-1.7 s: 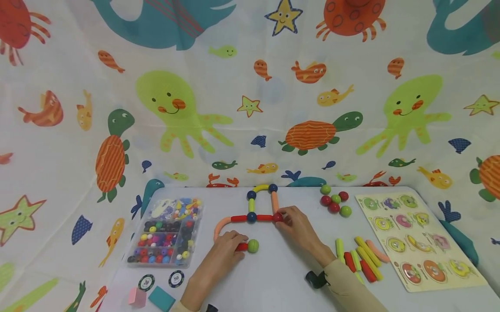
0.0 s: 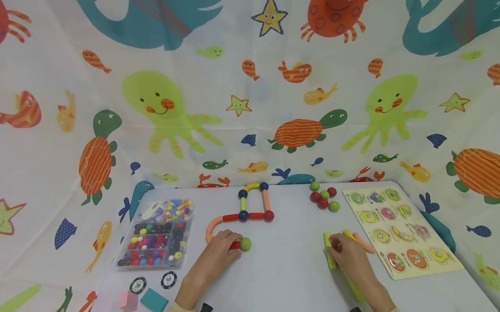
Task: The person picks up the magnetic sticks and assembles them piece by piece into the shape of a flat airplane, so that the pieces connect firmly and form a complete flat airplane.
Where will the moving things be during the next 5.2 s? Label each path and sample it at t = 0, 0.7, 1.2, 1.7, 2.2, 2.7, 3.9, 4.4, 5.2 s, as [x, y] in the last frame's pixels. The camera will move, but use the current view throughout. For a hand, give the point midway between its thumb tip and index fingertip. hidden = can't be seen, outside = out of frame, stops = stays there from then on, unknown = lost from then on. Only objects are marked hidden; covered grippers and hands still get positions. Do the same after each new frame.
short light green magnetic stick: [327, 241] [323, 235] [323, 232] [303, 241] [300, 239] [291, 241] [246, 259] stops
right hand: [324, 246] [323, 244] [323, 239] [303, 248] [297, 243] [286, 243] [241, 261] [247, 253] [328, 195]

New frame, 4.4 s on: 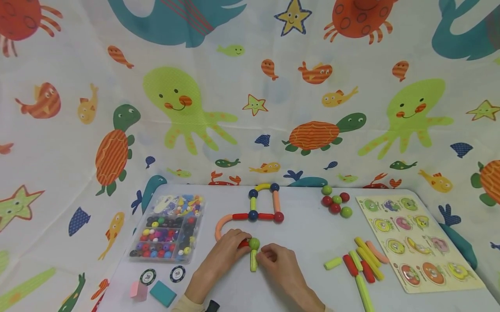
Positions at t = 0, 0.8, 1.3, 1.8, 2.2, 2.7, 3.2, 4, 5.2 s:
green magnetic ball: [346, 211] [345, 212] [347, 211] [331, 210] [281, 253] [259, 277] stops
left hand: [247, 245] [243, 242] [243, 242] [247, 250] [252, 257] [253, 262] [254, 261] [252, 261] [253, 265]
right hand: [256, 253] [341, 200] [343, 210] [326, 209] [276, 251] [253, 275] [251, 277] [312, 242] [375, 251]

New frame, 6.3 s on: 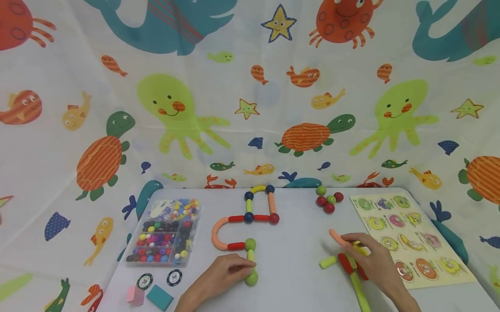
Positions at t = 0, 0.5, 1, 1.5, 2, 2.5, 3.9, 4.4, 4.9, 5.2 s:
curved pink magnetic stick: [341, 241] [280, 276] [268, 283] stops
red magnetic ball: [329, 208] [329, 208] [329, 208] [329, 208] [329, 208] [329, 208] [290, 255] [285, 266] [283, 270] [283, 269]
left hand: [248, 271] [249, 273] [249, 273] [250, 271] [256, 267] [263, 276] [268, 286] stops
right hand: [338, 243] [276, 279] [265, 286] [273, 277] [320, 217] [328, 205] [286, 254] [281, 266] [278, 270] [278, 270]

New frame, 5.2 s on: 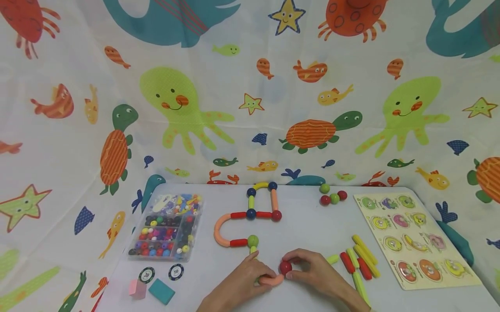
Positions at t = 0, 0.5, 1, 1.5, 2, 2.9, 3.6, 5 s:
long yellow magnetic stick: [364, 249] [364, 249] [364, 249] [364, 249] [362, 248] [324, 229] [286, 243] [285, 253]
right hand: [280, 268] [280, 269] [310, 244] [367, 241] [361, 246] [320, 226] [283, 240] [281, 250]

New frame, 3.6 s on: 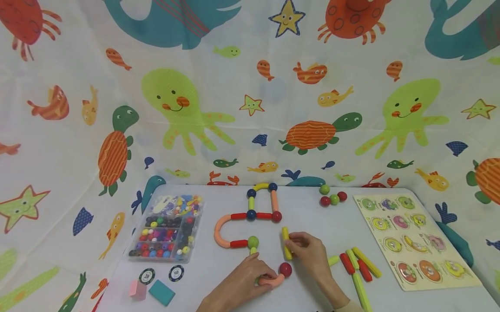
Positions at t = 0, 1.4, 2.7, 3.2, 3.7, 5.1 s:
long yellow magnetic stick: [287, 244] [285, 254] stops
red magnetic ball: [342, 196] [342, 196] [342, 197] [341, 197] [343, 195] [285, 229]
left hand: [272, 284] [273, 286] [273, 286] [272, 286] [274, 285] [286, 265]
right hand: [283, 241] [281, 251] [344, 189] [340, 193] [343, 191] [282, 226]

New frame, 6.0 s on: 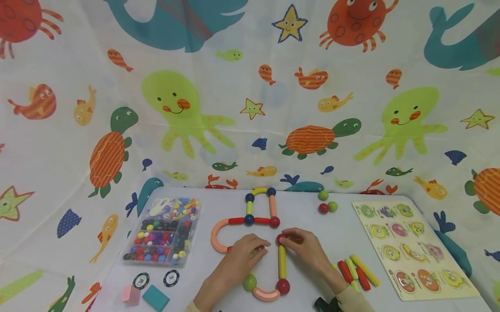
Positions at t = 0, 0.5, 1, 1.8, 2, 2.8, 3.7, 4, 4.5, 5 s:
short red magnetic stick: [364, 279] [364, 279] [364, 279] [364, 276] [364, 276] [358, 252] [268, 246] [265, 248] stops
left hand: [266, 252] [249, 244] [249, 244] [250, 245] [251, 245] [250, 246] [250, 246] [250, 247] [254, 250] [257, 251]
right hand: [276, 238] [311, 229] [362, 248] [360, 280] [360, 280] [354, 255] [265, 249] [262, 251] [261, 251] [271, 238]

